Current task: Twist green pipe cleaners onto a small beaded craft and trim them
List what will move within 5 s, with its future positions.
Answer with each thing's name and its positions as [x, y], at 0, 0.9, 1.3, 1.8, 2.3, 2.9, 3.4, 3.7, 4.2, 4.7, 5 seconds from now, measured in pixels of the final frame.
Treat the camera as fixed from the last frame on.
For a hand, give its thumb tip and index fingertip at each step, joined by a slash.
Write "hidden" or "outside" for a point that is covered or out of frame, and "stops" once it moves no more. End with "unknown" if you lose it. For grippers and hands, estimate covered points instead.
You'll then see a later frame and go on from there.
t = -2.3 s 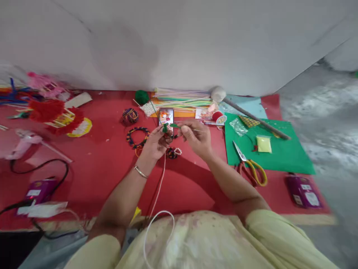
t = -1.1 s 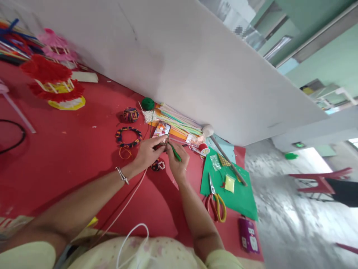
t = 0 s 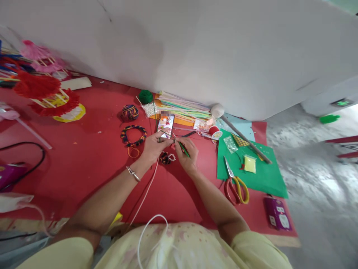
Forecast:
green-wrapped thin stick: [185, 149] [170, 139] [166, 132] [184, 138] [186, 137] [188, 150] [182, 149] [184, 149] [181, 151] [176, 151] [173, 151]
small dark green yarn craft piece: [172, 140] [159, 130] [155, 126] [167, 132] [169, 133] [174, 142] [168, 143] [170, 142] [168, 143] [164, 142] [163, 141]
left hand: [174, 142]/[169, 128] [161, 125]/[153, 112] [157, 122]/[148, 110] [166, 130]/[161, 114] [168, 134]/[164, 115] [176, 138]/[171, 124] [170, 137]/[165, 122] [172, 140]/[169, 125] [168, 138]/[166, 128] [165, 136]/[161, 124] [164, 135]/[160, 122]
right hand: [176, 144]/[175, 141] [173, 142]/[172, 124] [165, 137]/[167, 122] [173, 134]/[171, 131] [174, 134]/[175, 130] [178, 148]/[177, 146] [167, 148]/[171, 141] [173, 145]/[173, 141] [172, 147]/[171, 143] [169, 149]/[166, 139] [171, 134]/[166, 126]

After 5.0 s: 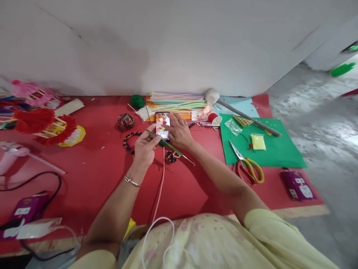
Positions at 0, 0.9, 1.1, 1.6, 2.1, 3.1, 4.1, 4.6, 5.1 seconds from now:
green-wrapped thin stick: [175, 149] [181, 143] [182, 143] [181, 143] [183, 141] [186, 135] [181, 152] stops
small dark green yarn craft piece: [162, 143] [165, 139] [167, 139] [168, 138] [168, 138] [170, 142] stops
left hand: [161, 136]/[155, 125] [163, 138]/[156, 123] [167, 141]/[160, 123] [167, 140]/[161, 125] [166, 138]/[161, 126] [167, 143]/[165, 130] [166, 140]/[163, 129] [165, 143]/[165, 133] [165, 142]/[164, 129]
right hand: [169, 133]/[163, 127] [171, 140]/[168, 137] [171, 140]/[168, 136] [171, 142]/[170, 137] [173, 139]/[171, 135] [177, 137]/[175, 138] [173, 149]/[167, 145] [173, 151]/[166, 148] [172, 147]/[168, 143]

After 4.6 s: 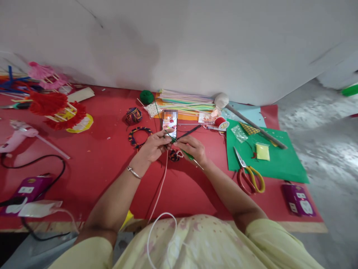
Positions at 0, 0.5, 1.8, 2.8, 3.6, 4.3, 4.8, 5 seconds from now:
green-wrapped thin stick: [188, 155] [188, 153] [197, 141] [184, 148] [192, 142] [195, 146] [195, 151] [196, 152]
left hand: [172, 140]/[173, 131] [173, 139]/[172, 127] [174, 144]/[175, 133] [173, 136]/[168, 122] [174, 140]/[171, 125] [174, 141]/[173, 129] [174, 144]/[174, 130] [175, 147]/[177, 132]
right hand: [179, 149]/[173, 146] [179, 146]/[176, 141] [185, 143]/[180, 142] [173, 143]/[172, 135] [183, 143]/[177, 138] [183, 149]/[180, 142] [185, 154]/[180, 145] [186, 155]/[180, 148]

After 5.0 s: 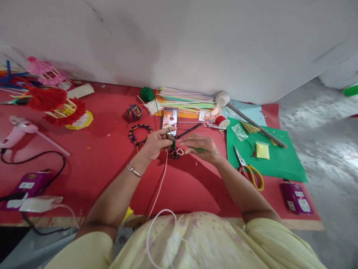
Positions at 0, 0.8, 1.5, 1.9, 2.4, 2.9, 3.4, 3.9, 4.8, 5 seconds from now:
green-wrapped thin stick: [196, 149] [191, 149] [198, 151] [197, 154] [200, 152] [204, 145] [193, 145] [172, 122] [182, 131] [181, 129]
small dark green yarn craft piece: [173, 144] [175, 139] [174, 141] [173, 144] [174, 145] [175, 145] [177, 143] [161, 127] [171, 134] [171, 133]
left hand: [175, 144]/[177, 129] [175, 137]/[172, 121] [174, 140]/[175, 127] [174, 143]/[176, 128] [175, 144]/[177, 129] [177, 145]/[179, 131] [177, 143]/[176, 127] [160, 126]/[155, 114] [168, 132]/[165, 122] [168, 132]/[164, 121]
right hand: [186, 153]/[180, 145] [178, 147]/[176, 139] [183, 152]/[180, 143] [186, 153]/[181, 146] [188, 155]/[182, 146] [191, 153]/[185, 147] [181, 143]/[177, 140] [176, 131]/[169, 119] [176, 136]/[174, 132] [177, 136]/[173, 129]

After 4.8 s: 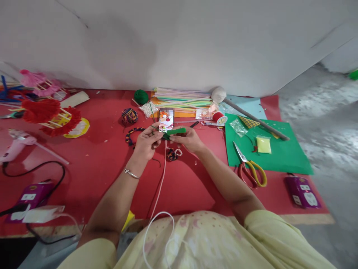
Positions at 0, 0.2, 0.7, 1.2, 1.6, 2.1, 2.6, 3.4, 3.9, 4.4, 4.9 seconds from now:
green-wrapped thin stick: [177, 132] [176, 130] [178, 131] [184, 137] [188, 139] [189, 141] [180, 140] [184, 134] [187, 134] [187, 135] [185, 137]
left hand: [162, 134]/[159, 123] [163, 134]/[159, 122] [164, 134]/[160, 122] [170, 138]/[166, 125] [172, 141]/[169, 130] [169, 138]/[166, 125] [165, 135]/[162, 124] [165, 134]/[161, 121] [167, 137]/[164, 123] stops
right hand: [172, 138]/[170, 133] [172, 138]/[169, 130] [170, 140]/[169, 128] [173, 137]/[174, 137] [177, 135]/[174, 141] [178, 136]/[174, 142] [173, 142]/[169, 134] [172, 132]/[171, 132] [176, 131]/[175, 132] stops

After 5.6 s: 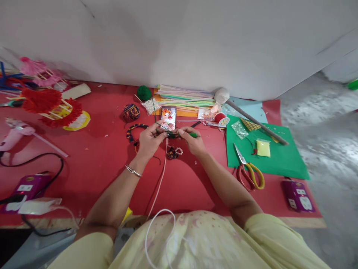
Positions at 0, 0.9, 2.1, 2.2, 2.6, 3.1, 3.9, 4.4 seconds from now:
green-wrapped thin stick: [190, 134] [191, 135] [191, 135] [191, 135] [191, 136] [188, 139] [183, 142] [183, 146]
left hand: [167, 134]/[165, 122] [167, 134]/[164, 121] [167, 133]/[164, 122] [167, 133]/[164, 122] [167, 133]/[164, 122] [167, 133]/[164, 122] [168, 134]/[164, 123] [166, 139]/[168, 129]
right hand: [180, 131]/[177, 133] [179, 131]/[178, 132] [179, 132]/[177, 133] [180, 131]/[178, 133] [179, 131]/[177, 133] [177, 133]/[175, 134] [173, 137]/[172, 136] [171, 147]/[170, 141]

